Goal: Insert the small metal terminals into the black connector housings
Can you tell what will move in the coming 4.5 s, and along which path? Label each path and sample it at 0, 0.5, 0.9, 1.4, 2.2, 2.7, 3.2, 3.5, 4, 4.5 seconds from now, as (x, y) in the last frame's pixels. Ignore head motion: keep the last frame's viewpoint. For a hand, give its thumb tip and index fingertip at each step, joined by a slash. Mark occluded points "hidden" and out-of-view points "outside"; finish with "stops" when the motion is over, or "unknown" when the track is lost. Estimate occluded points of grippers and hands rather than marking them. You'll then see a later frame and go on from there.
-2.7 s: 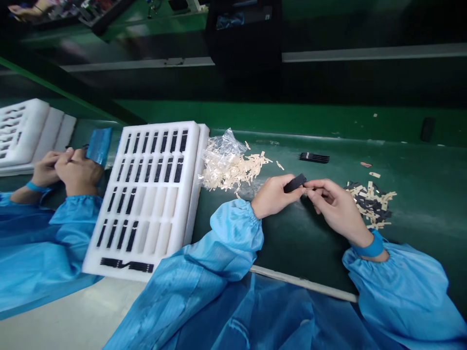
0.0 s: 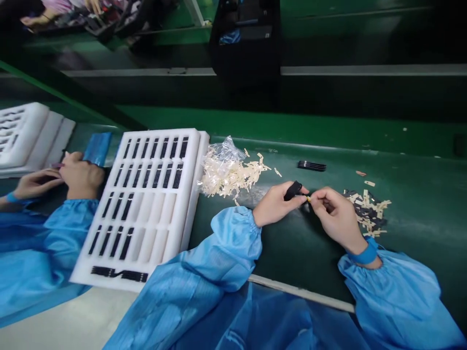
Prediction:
black connector housing: (293, 191) (295, 194) (272, 174) (273, 172) (286, 192) (285, 179) (304, 189) stops
small black and gold terminal strip: (309, 198) (298, 186) (290, 176) (290, 173) (301, 187) (322, 188) (317, 193) (316, 193) hidden hidden
left hand: (307, 197)/(305, 194) (302, 200)/(299, 200) (290, 176)/(285, 179) (290, 175)/(286, 177) (297, 193)/(290, 186) (298, 191)/(294, 174) (304, 194)/(307, 191) stops
right hand: (312, 199)/(312, 203) (308, 199)/(306, 202) (326, 189)/(323, 190) (297, 190)/(297, 192) (312, 188)/(305, 199) (309, 190)/(312, 193) (307, 193)/(311, 194) stops

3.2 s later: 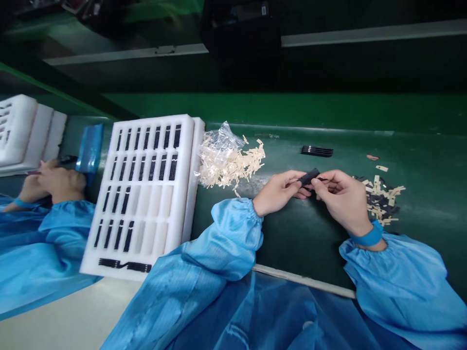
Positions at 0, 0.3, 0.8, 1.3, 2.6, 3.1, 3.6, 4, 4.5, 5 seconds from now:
right hand: (312, 181)/(316, 183) (312, 182)/(315, 183) (311, 181)/(315, 183) (311, 181)/(315, 183) (312, 183)/(313, 185) (328, 176)/(333, 167) (342, 168)/(333, 171) (321, 178)/(319, 173) (318, 183)/(320, 186) (318, 184)/(321, 186)

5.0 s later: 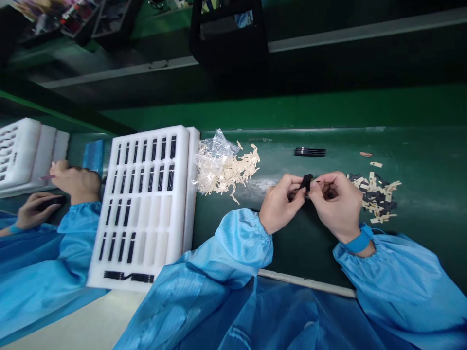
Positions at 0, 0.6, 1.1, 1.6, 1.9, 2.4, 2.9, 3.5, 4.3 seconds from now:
right hand: (313, 185)/(316, 186) (318, 179)/(323, 169) (314, 181)/(317, 183) (313, 181)/(318, 184) (312, 183)/(315, 183) (311, 189)/(313, 186) (321, 181)/(324, 182) (322, 178)/(323, 181) (319, 178)/(307, 177)

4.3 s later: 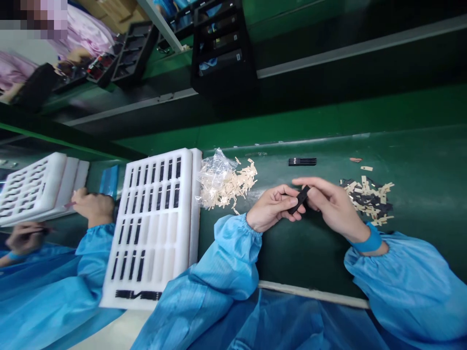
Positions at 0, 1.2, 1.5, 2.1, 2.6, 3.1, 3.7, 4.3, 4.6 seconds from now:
black connector housing: (299, 199) (297, 200) (297, 197) (295, 163) hidden hidden hidden hidden hidden
black connector housing: hidden hidden hidden hidden (292, 168) (297, 181) stops
left hand: (300, 200)/(296, 198) (300, 200)/(295, 201) (301, 196)/(295, 196) (298, 170)/(299, 163) (297, 171)/(294, 170) (297, 185)/(300, 182) stops
right hand: (309, 186)/(300, 185) (306, 192)/(294, 195) (300, 191)/(303, 191) (293, 194)/(292, 194) (341, 190)/(337, 188) (345, 205)/(344, 202) (351, 192)/(356, 191) (353, 183)/(357, 185) (351, 182)/(359, 180)

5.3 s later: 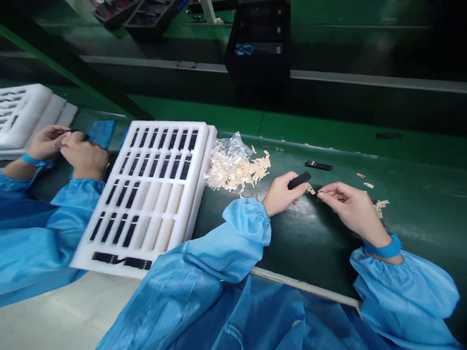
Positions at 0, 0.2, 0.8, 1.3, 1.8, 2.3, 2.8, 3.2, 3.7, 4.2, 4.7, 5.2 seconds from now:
black connector housing: (299, 180) (298, 180) (295, 176) (299, 187) (269, 159) (297, 188) (298, 189) (279, 166) (270, 161) (293, 182) (301, 183) (306, 185)
small black and gold terminal strip: (311, 190) (309, 188) (306, 186) (308, 185) (310, 185) (309, 194) (300, 180) (293, 168) (283, 159) (306, 185) (313, 184) (316, 184)
beige backing paper strip: hidden hidden hidden hidden hidden hidden hidden (315, 181) (281, 178) hidden hidden hidden
left hand: (311, 186)/(301, 189) (309, 184)/(299, 188) (306, 181)/(301, 179) (301, 189)/(301, 191) (271, 165)/(271, 165) (306, 194)/(299, 195) (300, 194)/(301, 193) (290, 172)/(288, 173) (281, 162)/(278, 163) (299, 187)/(297, 180) (306, 186)/(304, 185) (303, 194)/(310, 187)
right hand: (321, 193)/(322, 194) (350, 189)/(347, 195) (306, 190)/(307, 194) (308, 189)/(307, 191) (313, 189)/(312, 192) (312, 192)/(314, 197) (309, 194)/(306, 195) (319, 184)/(317, 187) (285, 177)/(285, 178) (307, 192)/(306, 187) (318, 182)/(318, 185) (310, 187)/(314, 188)

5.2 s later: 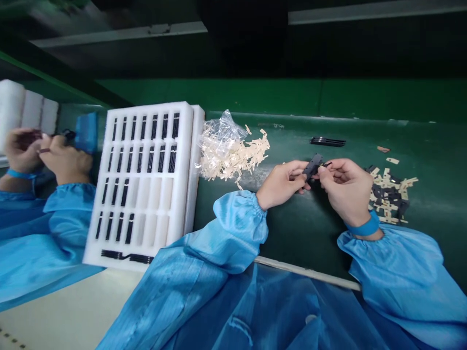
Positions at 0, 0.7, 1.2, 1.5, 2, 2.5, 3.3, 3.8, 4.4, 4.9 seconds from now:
left hand: (308, 178)/(317, 169) (311, 178)/(318, 169) (309, 178)/(318, 168) (309, 178)/(318, 168) (309, 178)/(318, 169) (311, 181)/(317, 170) (309, 174)/(308, 165) (310, 182)/(312, 171) (308, 177)/(317, 169) (319, 173)/(313, 166)

